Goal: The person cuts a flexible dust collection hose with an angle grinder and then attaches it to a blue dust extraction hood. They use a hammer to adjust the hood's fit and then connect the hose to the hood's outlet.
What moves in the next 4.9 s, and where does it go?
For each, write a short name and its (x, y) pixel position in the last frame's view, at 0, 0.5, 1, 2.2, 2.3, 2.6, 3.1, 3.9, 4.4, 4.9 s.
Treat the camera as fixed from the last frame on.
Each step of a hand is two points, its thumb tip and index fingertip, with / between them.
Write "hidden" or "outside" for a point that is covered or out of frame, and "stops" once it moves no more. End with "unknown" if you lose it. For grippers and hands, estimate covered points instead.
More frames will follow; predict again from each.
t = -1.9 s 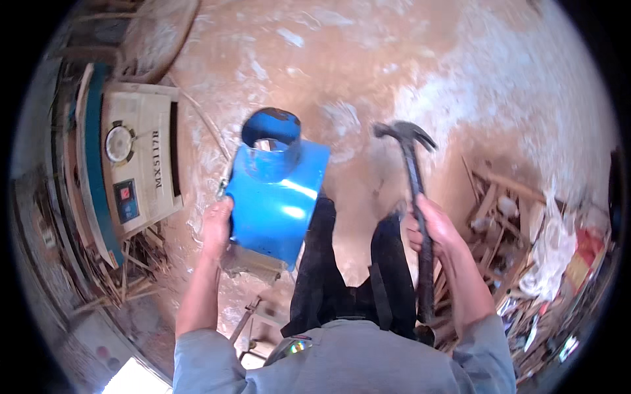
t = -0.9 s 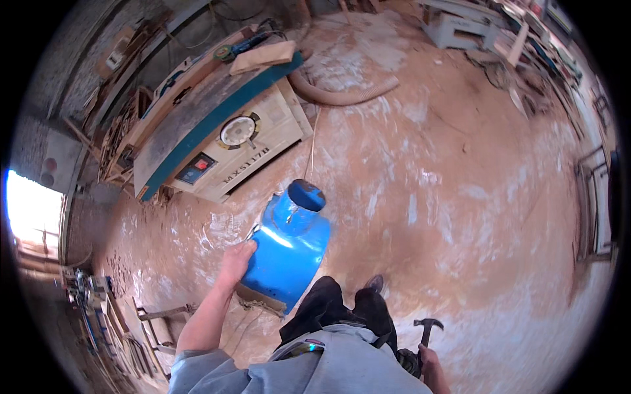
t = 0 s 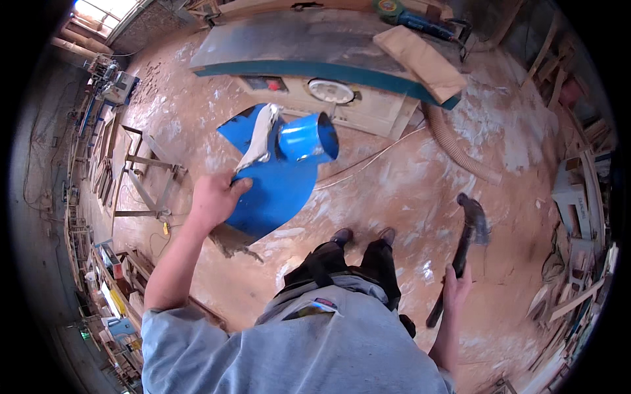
blue metal dust hood: (274, 179) (295, 212) (269, 178) (297, 62) (301, 54) (330, 20) (433, 21) (521, 65) (507, 11) outside
claw hammer with dark handle: (460, 254) (414, 130) (409, 68) (398, 56) stops
left hand: (245, 187)/(233, 189) (265, 211)/(256, 216) (240, 192)/(234, 201) (235, 86)/(224, 94) (239, 75)/(233, 81) (229, 21)/(236, 22) outside outside outside outside
right hand: (446, 264)/(450, 265) (430, 145)/(441, 144) (399, 63)/(408, 59) (332, 93)/(334, 69) (333, 91)/(337, 64) (348, 61)/(363, 33) (434, 70)/(440, 62) (509, 107)/(502, 106) (520, 57)/(508, 61) outside

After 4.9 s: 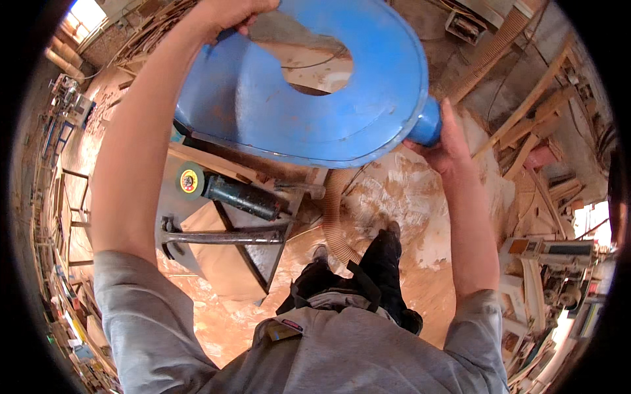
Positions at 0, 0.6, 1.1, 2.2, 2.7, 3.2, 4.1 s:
blue metal dust hood: (311, 103) (294, 104) (303, 101) stops
ribbed flexible dust hose: (333, 222) (333, 222) (333, 222) (333, 222) (357, 257) (373, 261) (411, 164)
left hand: (279, 2)/(269, 5) (215, 75)/(211, 74) (357, 138)/(342, 125) (368, 286)/(354, 285) (377, 285)/(371, 289) (384, 277)/(377, 278) (448, 178)/(409, 159)
right hand: (443, 99)/(419, 106) (360, 107)/(347, 124) (397, 173)/(393, 185) (407, 245)/(409, 240) (382, 274)/(383, 270) (392, 275)/(391, 276) (436, 172)/(418, 144)

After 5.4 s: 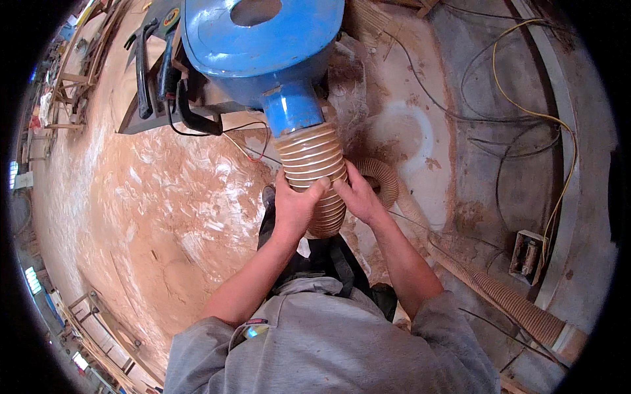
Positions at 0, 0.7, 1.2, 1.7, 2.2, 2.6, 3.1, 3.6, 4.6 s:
ribbed flexible dust hose: (315, 175) (318, 180) (316, 177) (325, 173) (324, 172) (311, 207) (315, 215) (308, 227) (323, 219)
left hand: (325, 178)/(303, 162) (314, 175)/(306, 165) (313, 175)/(307, 163) (321, 174)/(315, 160) (316, 170)/(303, 150) (314, 234)/(293, 183) (319, 244)/(297, 188) (315, 248)/(303, 197) (337, 237)/(319, 186)
right hand: (331, 178)/(333, 157) (331, 179)/(339, 164) (327, 156)/(331, 143) (317, 123)/(317, 127) (323, 130)/(322, 121) (322, 218)/(326, 166) (333, 235)/(336, 213) (310, 233)/(302, 221) (331, 220)/(325, 218)

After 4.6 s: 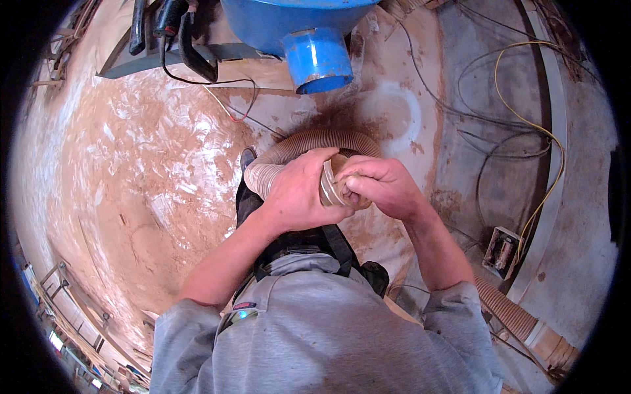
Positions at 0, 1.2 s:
ribbed flexible dust hose: (333, 183) (260, 56)
left hand: (346, 205)/(332, 147) (223, 34)/outside
right hand: (346, 184)/(336, 183) (271, 173)/(319, 96)

